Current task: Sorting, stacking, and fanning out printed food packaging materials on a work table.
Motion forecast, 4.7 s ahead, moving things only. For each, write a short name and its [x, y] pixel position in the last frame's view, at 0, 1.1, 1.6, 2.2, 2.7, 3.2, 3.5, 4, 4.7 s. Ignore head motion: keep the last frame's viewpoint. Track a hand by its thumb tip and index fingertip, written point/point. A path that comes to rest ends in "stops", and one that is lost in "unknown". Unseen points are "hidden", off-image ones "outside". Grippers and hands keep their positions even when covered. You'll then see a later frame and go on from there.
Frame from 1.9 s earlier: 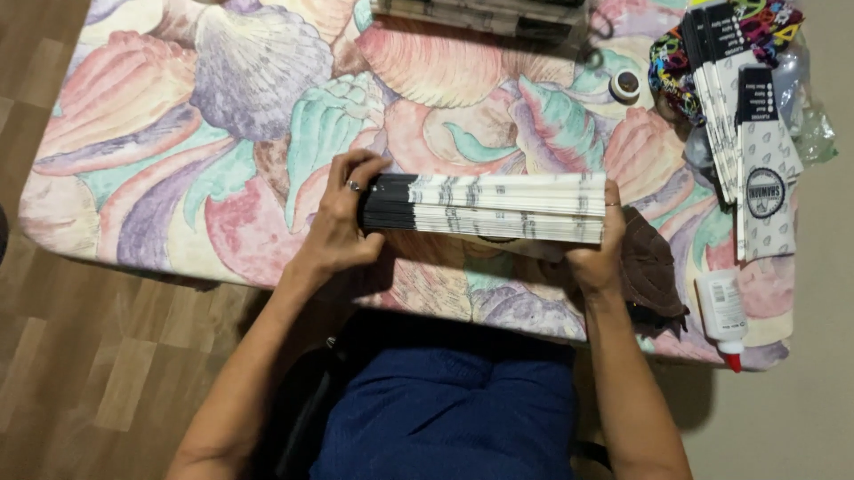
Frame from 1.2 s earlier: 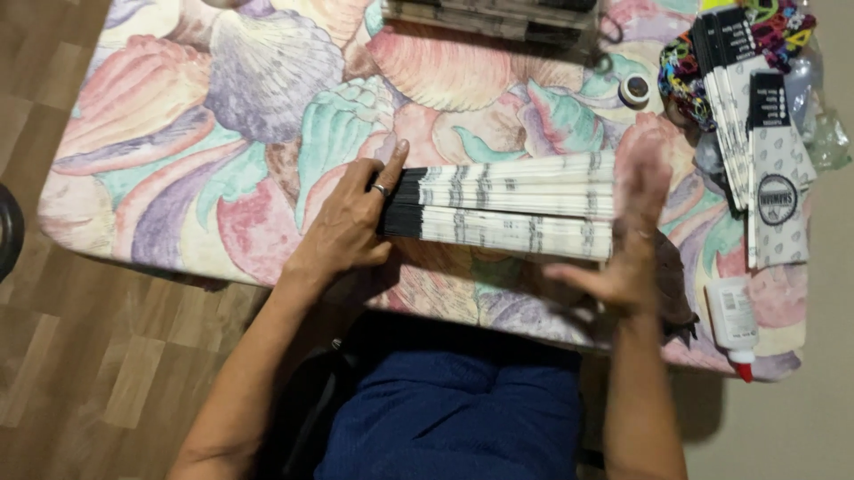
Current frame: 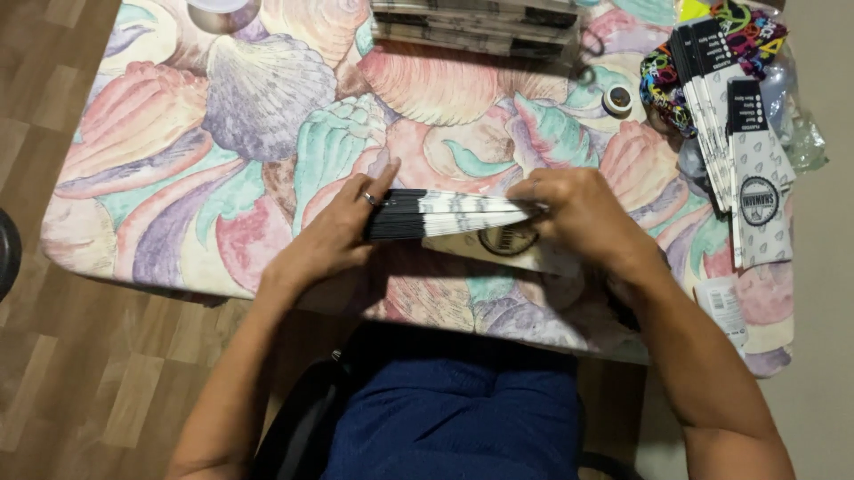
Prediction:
thick stack of folded printed wrappers: [467, 220] [502, 174] [658, 108] [661, 2] [611, 11] [615, 15] [640, 1] [616, 8] [502, 17]
plastic-wrapped packs of wrappers: [475, 27] [475, 27] [462, 1] [466, 1] [468, 3] [472, 2] [457, 6] [345, 62] [293, 121]
light blue scissors: hidden outside outside outside outside outside outside [435, 55] [379, 135]
left hand: [368, 243]/[394, 160] outside outside outside outside outside outside [280, 82]/[276, 109] [209, 148]/[223, 144]
right hand: [527, 220]/[517, 207] [544, 175]/[527, 154] [703, 160]/[703, 118] [646, 24]/outside [609, 34]/[600, 27] [614, 54]/[619, 53] [642, 34]/[639, 20] [641, 7]/outside [536, 23]/[525, 7]

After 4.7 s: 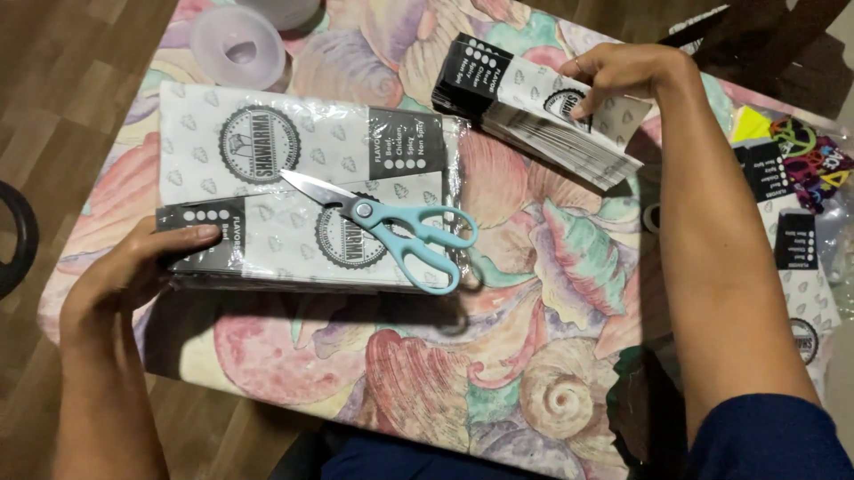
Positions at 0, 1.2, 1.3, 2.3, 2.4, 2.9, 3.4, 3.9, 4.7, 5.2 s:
plastic-wrapped packs of wrappers: [310, 189] [314, 182] [311, 187] [297, 294] [303, 290] [472, 129] [551, 89] [530, 101] [523, 92] [514, 88]
light blue scissors: [394, 227] [394, 209] [391, 212] [385, 334] [390, 330] [593, 143] [639, 94] [607, 121] [611, 103] [611, 74]
left hand: [216, 235]/[232, 222] [218, 227]/[227, 212] [217, 230]/[227, 213] [204, 366]/[205, 302] [211, 361]/[221, 311] [291, 130]/[314, 110] unknown
right hand: [577, 118]/[567, 94] [425, 189]/[427, 185] [421, 189]/[430, 183] [409, 315]/[432, 274] [421, 309]/[440, 273] [630, 129]/[641, 146] [677, 81]/[669, 79] [648, 96]/[643, 108] [613, 136]/[645, 99] [580, 104]/[635, 58]

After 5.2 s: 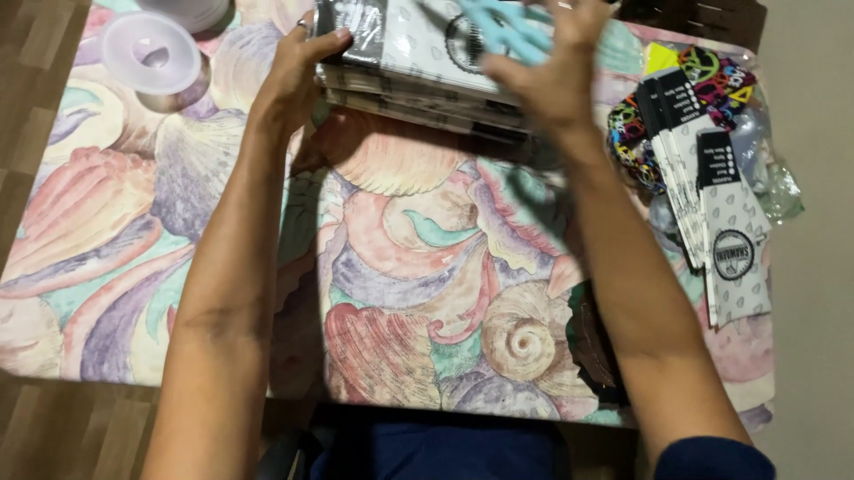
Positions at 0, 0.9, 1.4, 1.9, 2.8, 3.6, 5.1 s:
plastic-wrapped packs of wrappers: [430, 60] [428, 63] [429, 66] [522, 184] stops
light blue scissors: [504, 27] [445, 39] [445, 39] [445, 39] [445, 39] [445, 39] hidden
thin loose pile of printed wrappers: [707, 197] [707, 197] [707, 197] [707, 197] [696, 173] [670, 167] [400, 313]
brown and gray leaf-shaped cloth: [594, 347] [594, 347] [594, 347] [594, 347] [594, 347] [594, 347] [551, 471]
left hand: [350, 39]/[344, 31] [339, 29]/outside [336, 22]/outside [290, 127]/[255, 76] [430, 313]/[407, 268] [690, 205]/[651, 181] [373, 351]/[402, 281]
right hand: [481, 59]/[521, 8] [457, 63]/[483, 6] [468, 79]/[494, 11] [653, 199]/[681, 169] [682, 224]/[755, 162] [704, 178]/[720, 176] [558, 472]/[541, 429]

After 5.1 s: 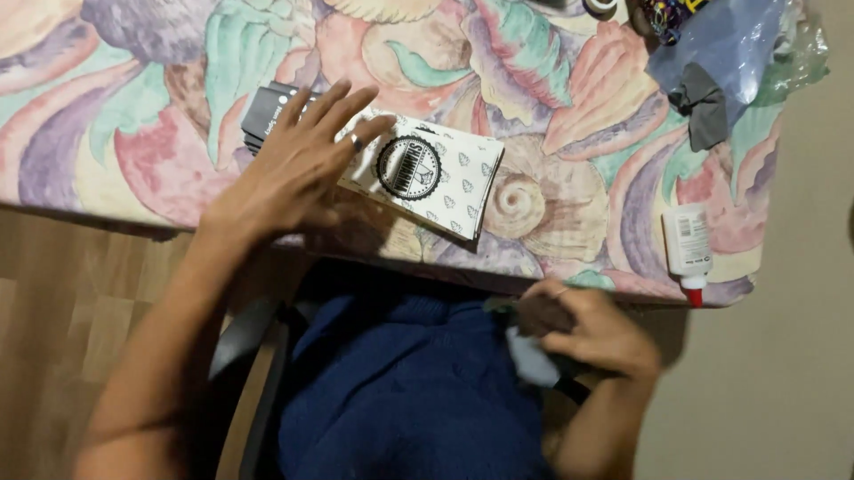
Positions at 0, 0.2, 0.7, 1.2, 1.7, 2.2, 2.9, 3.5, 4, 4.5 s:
thin loose pile of printed wrappers: [387, 160] [385, 161] [403, 161] [411, 167] [478, 93] stops
brown and gray leaf-shaped cloth: [536, 333] [505, 330] [512, 329] stops
nested bunch of folded wrappers: hidden hidden hidden hidden hidden [514, 155] [486, 212] [484, 213] [474, 242] hidden
left hand: [356, 201]/[388, 114] [345, 208]/[381, 104] [354, 206]/[376, 143] [374, 223]/[390, 130] [437, 111]/[446, 78] [457, 143]/[449, 148] [459, 192]/[457, 188] [480, 197]/[465, 185] [463, 161]/[463, 151] [462, 141]/[468, 148]
right hand: [543, 335]/[529, 296] [509, 327]/[511, 289] [514, 219]/[525, 191] [510, 199]/[530, 164] [581, 170]/[595, 152] [612, 162]/[607, 150] [611, 191]/[623, 160] [495, 205]/[509, 187] [521, 263]/[513, 264] unknown

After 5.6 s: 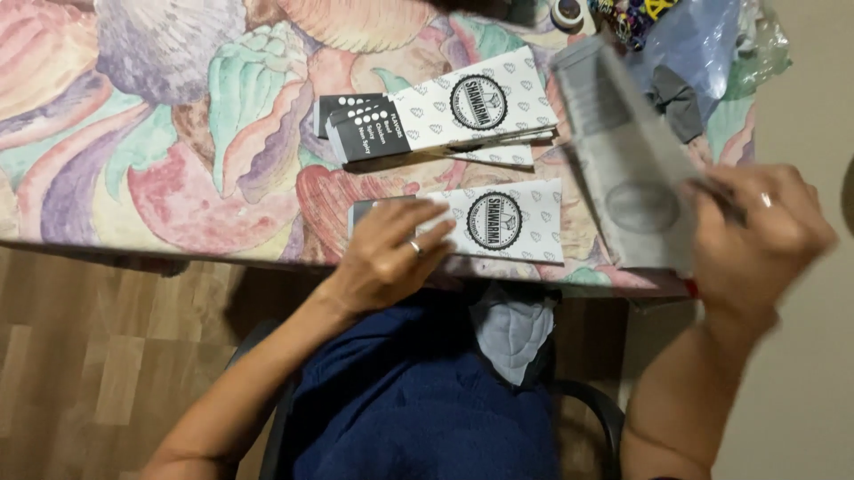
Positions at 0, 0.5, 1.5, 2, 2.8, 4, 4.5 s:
nested bunch of folded wrappers: [634, 167] [528, 253] [546, 340] [600, 389] [487, 280] [459, 290] [547, 425]
single printed shawarma wrapper: [464, 224] [514, 208] hidden hidden hidden hidden hidden
single printed shawarma wrapper: hidden hidden [470, 175] [464, 214] [461, 213] hidden hidden
single printed shawarma wrapper: hidden hidden hidden hidden hidden [485, 206] [481, 188]
left hand: [457, 241]/[453, 223] [485, 232]/[478, 232] [435, 133]/[438, 142] [454, 205]/[453, 204] [461, 263]/[441, 259] [482, 220]/[465, 213] [466, 142]/[455, 150]
right hand: [691, 177]/[716, 165] [561, 233]/[541, 217] [590, 386]/[578, 358] [686, 429]/[649, 381] [523, 275]/[514, 269] [514, 290]/[524, 278] [599, 428]/[587, 421]

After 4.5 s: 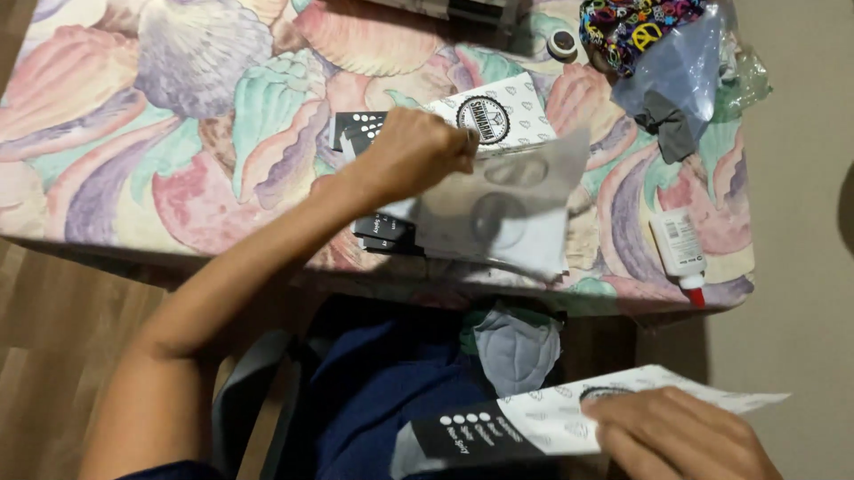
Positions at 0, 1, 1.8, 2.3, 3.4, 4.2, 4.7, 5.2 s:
nested bunch of folded wrappers: [560, 420] [506, 275] [550, 394] [493, 341] [518, 324] [497, 295] [495, 283] [519, 390]
single printed shawarma wrapper: hidden hidden [477, 179] [474, 201] hidden hidden hidden hidden
left hand: [473, 157]/[463, 165] [495, 269]/[488, 258] [438, 136]/[438, 137] [453, 226]/[429, 219] [453, 157]/[450, 165] [497, 294]/[471, 277] [488, 280]/[472, 263] [456, 145]/[453, 145]
right hand: [614, 419]/[601, 415] [525, 269]/[527, 242] [584, 440]/[572, 417] [575, 330]/[561, 323] [545, 344]/[556, 336] [521, 287]/[517, 274] [511, 283]/[525, 265] [546, 445]/[549, 436]

